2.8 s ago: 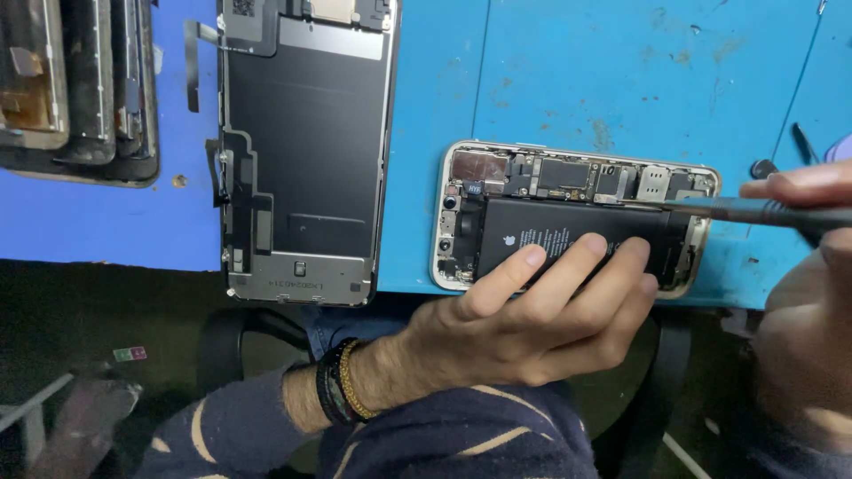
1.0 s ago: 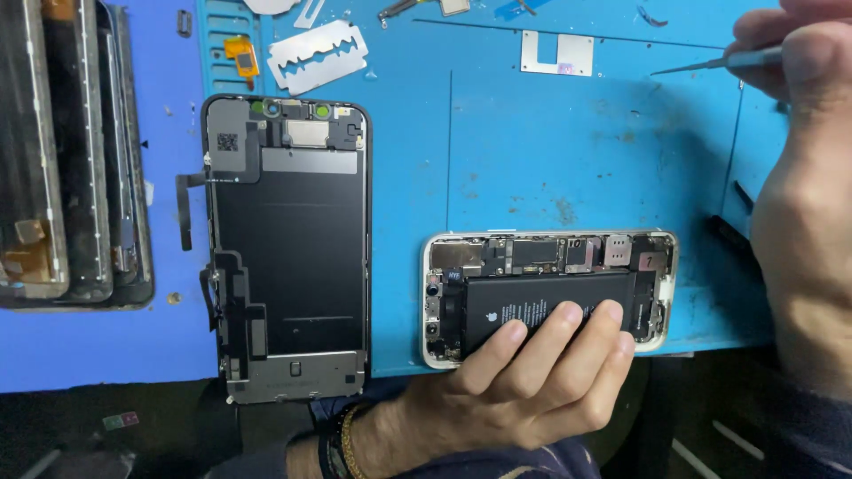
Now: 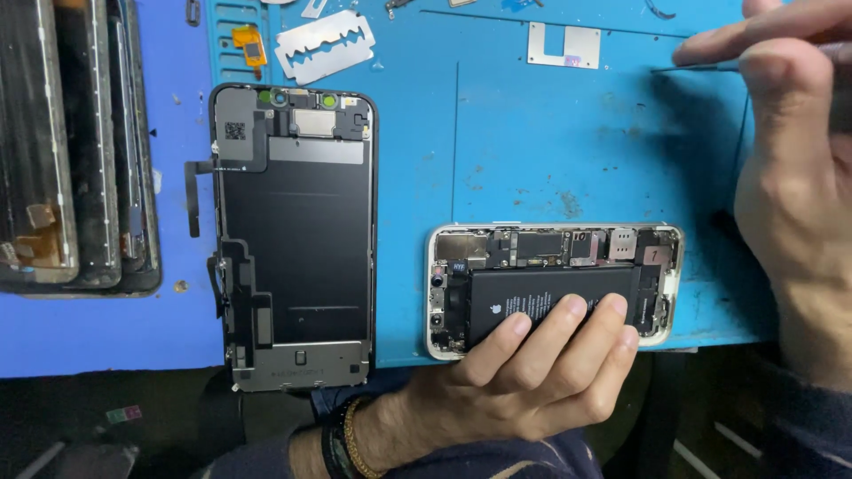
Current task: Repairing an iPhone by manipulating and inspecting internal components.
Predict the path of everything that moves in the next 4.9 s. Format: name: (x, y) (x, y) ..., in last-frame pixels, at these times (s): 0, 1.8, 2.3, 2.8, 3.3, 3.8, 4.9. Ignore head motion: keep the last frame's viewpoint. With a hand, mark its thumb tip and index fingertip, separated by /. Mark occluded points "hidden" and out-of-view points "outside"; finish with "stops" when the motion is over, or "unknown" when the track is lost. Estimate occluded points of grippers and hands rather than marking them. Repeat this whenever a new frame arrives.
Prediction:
gray precision screwdriver: (785, 59) (795, 249) (716, 261) (709, 262) (743, 281) (740, 273) (749, 256)
left hand: (609, 364)/(609, 341) (606, 353)/(611, 339) (594, 355)/(611, 331) (591, 356)/(610, 332) (601, 368)/(615, 344) stops
right hand: (789, 92)/(721, 92) (822, 255)/(772, 222) (753, 262)/(732, 257) (727, 266)/(727, 249) (731, 296)/(718, 296) (742, 278)/(723, 279) (842, 272)/(788, 223)

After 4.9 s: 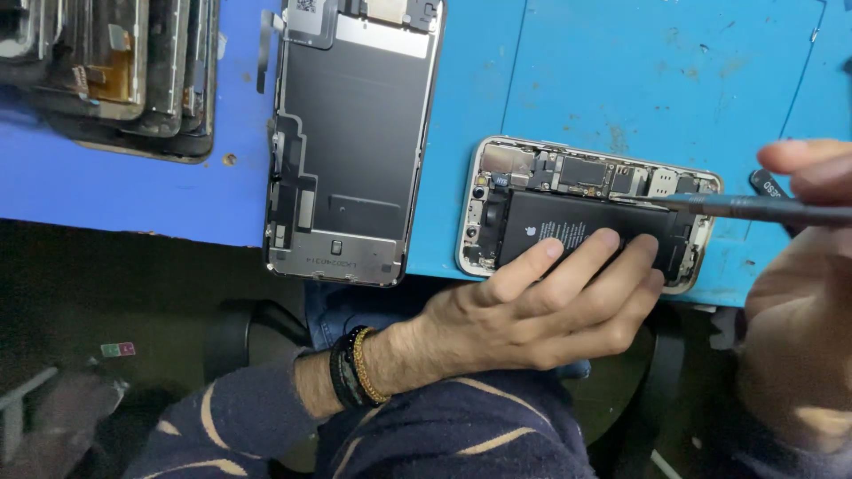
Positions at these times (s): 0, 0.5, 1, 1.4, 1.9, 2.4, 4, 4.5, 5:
gray precision screwdriver: (765, 209) (765, 205) (764, 201) (765, 206) (758, 207) (805, 190) hidden hidden outside

